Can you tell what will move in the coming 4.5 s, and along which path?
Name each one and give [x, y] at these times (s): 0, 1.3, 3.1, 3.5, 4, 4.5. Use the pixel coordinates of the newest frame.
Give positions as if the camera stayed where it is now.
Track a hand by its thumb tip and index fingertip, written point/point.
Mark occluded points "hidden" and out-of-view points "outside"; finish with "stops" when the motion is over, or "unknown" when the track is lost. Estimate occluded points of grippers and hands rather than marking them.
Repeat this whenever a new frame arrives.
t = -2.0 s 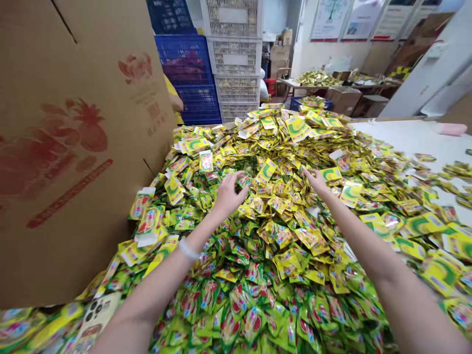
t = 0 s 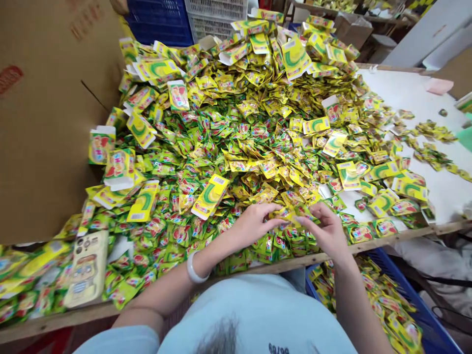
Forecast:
small yellow candy box: [210, 196] [234, 223] [360, 180] hidden hidden hidden
left hand: [285, 222]/[284, 218] [229, 238]/[237, 224] [240, 213]/[240, 201] [233, 241]/[235, 227] [244, 220]/[246, 220] [246, 232]/[245, 232]
right hand: [300, 219]/[311, 219] [258, 231]/[243, 230] [361, 190]/[365, 182] [256, 225]/[259, 216] [264, 231]/[257, 224] [251, 233]/[248, 215]

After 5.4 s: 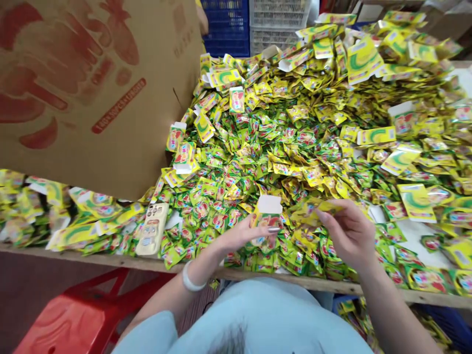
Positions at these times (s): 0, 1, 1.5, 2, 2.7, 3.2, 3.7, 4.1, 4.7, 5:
small yellow candy box: [268, 217] [295, 242] [452, 192] stops
small candy box with watermelon print: [185, 156] [185, 156] [185, 156] [185, 156] [185, 156] [186, 155] [193, 155] [278, 207] [287, 222] [292, 230]
bunch of yellow candy sachets: hidden hidden [283, 214] [313, 232] [288, 232] [298, 235] [299, 232] [301, 226] [358, 214] [315, 229]
left hand: [277, 233]/[275, 233] [308, 277]/[309, 232] [258, 218]/[256, 208] [273, 242]/[278, 234] [283, 236]/[285, 215] [195, 162]/[168, 146] [202, 165]/[181, 144] [269, 226]/[260, 181] unknown
right hand: [319, 216]/[315, 208] [309, 254]/[301, 259] [300, 226]/[301, 214] [323, 231]/[316, 234] [290, 240]/[286, 226] [296, 242]/[292, 236] [293, 239]/[289, 226] [299, 229]/[294, 226] [338, 221]/[338, 216] [310, 232]/[300, 227]

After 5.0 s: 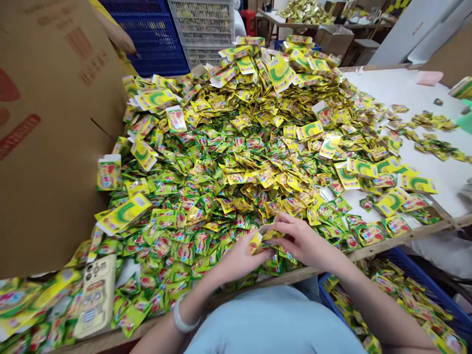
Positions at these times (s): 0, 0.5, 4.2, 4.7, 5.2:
left hand: [275, 252]/[274, 237] [274, 268]/[276, 237] unknown
right hand: [271, 237]/[261, 236] [279, 261]/[267, 261] [296, 199]/[288, 201] [321, 215]/[301, 210] [319, 110]/[310, 101]

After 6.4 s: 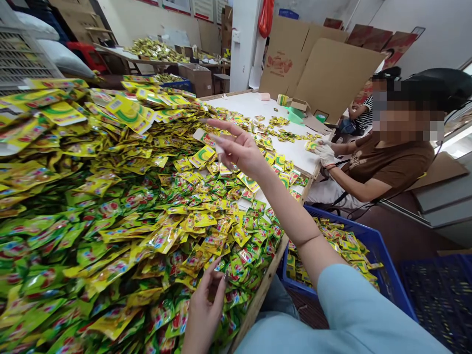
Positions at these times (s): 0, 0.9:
right hand: [215, 136]/[206, 127] [213, 228]/[211, 231]

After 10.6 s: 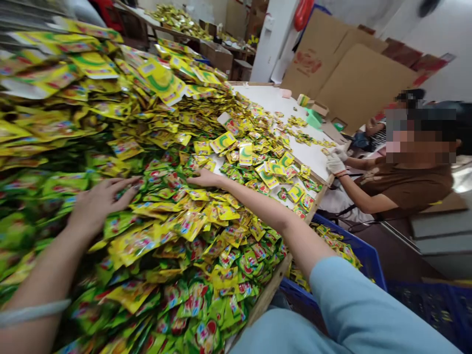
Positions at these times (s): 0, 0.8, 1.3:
left hand: [133, 188]/[135, 180] [159, 293]/[146, 255] [144, 305]/[127, 277]
right hand: [182, 182]/[192, 183] [193, 247]/[188, 229] [186, 277]/[181, 241]

